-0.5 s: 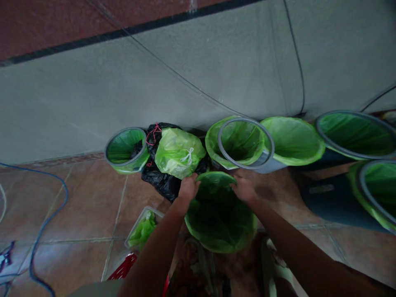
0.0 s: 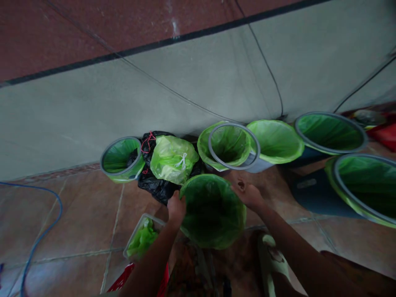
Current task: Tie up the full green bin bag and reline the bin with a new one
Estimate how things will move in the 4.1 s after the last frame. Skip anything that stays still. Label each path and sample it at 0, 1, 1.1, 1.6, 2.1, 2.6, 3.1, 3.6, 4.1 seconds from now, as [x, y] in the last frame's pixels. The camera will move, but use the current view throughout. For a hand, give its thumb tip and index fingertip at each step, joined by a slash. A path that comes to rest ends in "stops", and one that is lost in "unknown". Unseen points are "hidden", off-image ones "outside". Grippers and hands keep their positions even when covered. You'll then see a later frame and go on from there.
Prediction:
bin with green liner: [213, 211] [216, 224] [216, 218] [217, 209] [216, 210] stops
grey plastic bin ring: [234, 146] [234, 146] [234, 146] [236, 145] [214, 196] [218, 204] [216, 206] stops
left hand: [184, 198]/[182, 197] [204, 189]/[206, 187] [201, 185]/[202, 184] [195, 185]/[188, 176] [170, 191]/[179, 190] [187, 208]/[186, 202] [185, 211]/[184, 206] stops
right hand: [231, 187]/[237, 179] [230, 197]/[225, 193] [231, 195]/[229, 189] [249, 158]/[251, 162] [241, 202]/[242, 209] [247, 209]/[248, 216] [247, 211]/[246, 214] [246, 213]/[246, 216] unknown

